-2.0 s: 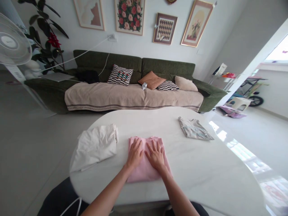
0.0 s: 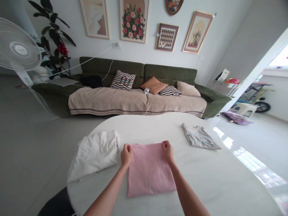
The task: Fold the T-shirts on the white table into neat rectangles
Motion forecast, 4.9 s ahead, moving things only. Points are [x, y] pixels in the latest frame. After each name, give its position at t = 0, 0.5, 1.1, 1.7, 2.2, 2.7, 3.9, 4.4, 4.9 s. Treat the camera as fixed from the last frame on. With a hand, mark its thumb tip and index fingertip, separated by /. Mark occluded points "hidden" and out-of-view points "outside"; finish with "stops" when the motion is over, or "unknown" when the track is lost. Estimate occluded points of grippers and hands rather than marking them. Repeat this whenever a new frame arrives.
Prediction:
pink T-shirt: [149, 169] [146, 172] [152, 182] [143, 189] [161, 198] [160, 196] [208, 134] [204, 140] [204, 140]
left hand: [130, 147]/[131, 147] [134, 152]/[135, 145] [128, 186]/[128, 177] [128, 212]/outside [140, 206]/[141, 191] [138, 204]/[134, 187] [195, 137]/[188, 127] [188, 154]/[184, 148] [114, 159]/[114, 154]
right hand: [164, 145]/[163, 143] [146, 160]/[148, 150] outside/[133, 195] [149, 170]/[142, 166] outside/[187, 203] [182, 197]/[182, 200] [224, 142]/[224, 140] unknown

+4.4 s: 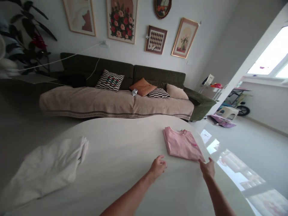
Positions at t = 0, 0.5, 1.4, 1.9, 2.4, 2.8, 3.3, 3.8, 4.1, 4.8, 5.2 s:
white T-shirt with pink print: [49, 167] [47, 166] [94, 202] outside outside [102, 153] [123, 183] [117, 186] [116, 188] [129, 184] [127, 174]
left hand: [166, 165]/[163, 157] [64, 180]/[68, 171] outside outside [50, 181]/[64, 171] [29, 131]/[49, 108] outside outside outside [115, 185]/[120, 171] [116, 184]/[121, 170]

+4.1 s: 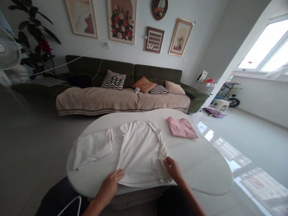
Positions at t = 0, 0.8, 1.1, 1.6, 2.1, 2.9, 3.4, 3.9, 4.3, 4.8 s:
white T-shirt with pink print: [141, 152] [147, 152] [145, 148] [145, 147] [145, 147] [148, 144] [145, 143] [146, 148] [148, 153] [144, 146]
left hand: [112, 185]/[126, 175] [139, 152]/[141, 145] [139, 152]/[141, 144] unknown
right hand: [166, 162]/[166, 167] [165, 136]/[165, 138] [155, 128]/[156, 128] [157, 130]/[156, 127] [148, 131]/[148, 128] [139, 128]/[139, 128] [124, 127]/[123, 126] [165, 148]/[163, 143] [182, 159]/[182, 163] [170, 147]/[166, 146]

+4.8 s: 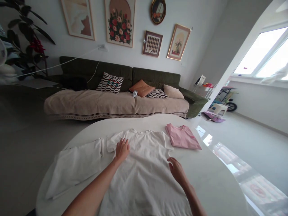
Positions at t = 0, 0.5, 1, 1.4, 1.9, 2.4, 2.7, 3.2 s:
white T-shirt with pink print: [144, 172] [144, 172] [144, 172] [144, 172] [141, 172] [140, 178] [138, 176] [140, 175]
left hand: [128, 145]/[128, 140] [128, 141]/[124, 134] [135, 157]/[134, 148] [131, 189]/[132, 172] [125, 210]/[127, 211] outside outside outside
right hand: [172, 162]/[167, 160] [148, 146]/[150, 137] [149, 150]/[151, 142] [153, 178]/[154, 165] [156, 206]/[153, 208] outside [183, 204]/[176, 198] [195, 200]/[190, 198]

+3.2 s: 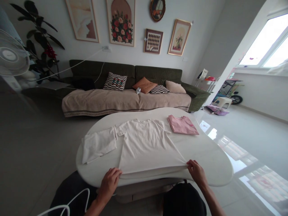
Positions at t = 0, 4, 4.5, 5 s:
white T-shirt with pink print: [147, 146] [155, 148] stops
left hand: [118, 175]/[124, 174] [144, 139]/[143, 131] [149, 137]/[148, 131] unknown
right hand: [189, 167]/[186, 166] [141, 166]/[140, 157] [170, 134]/[170, 136] unknown

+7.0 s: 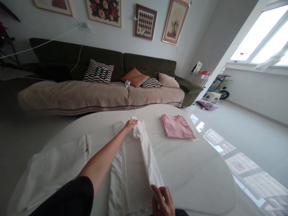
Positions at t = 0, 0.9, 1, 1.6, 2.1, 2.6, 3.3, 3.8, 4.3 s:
white T-shirt with pink print: [134, 165] [133, 162] [133, 162] [133, 162] [133, 162] [129, 201] [134, 167] [133, 162] [133, 160]
left hand: [137, 124]/[137, 123] [147, 137]/[145, 130] [147, 134]/[144, 126] [142, 165]/[139, 149] outside/[128, 208] outside [121, 150]/[122, 150] [118, 143]/[117, 140] [112, 164]/[116, 157]
right hand: [155, 196]/[151, 187] [142, 177]/[143, 163] [142, 191]/[144, 175] [155, 207]/[145, 189] outside/[143, 197] unknown

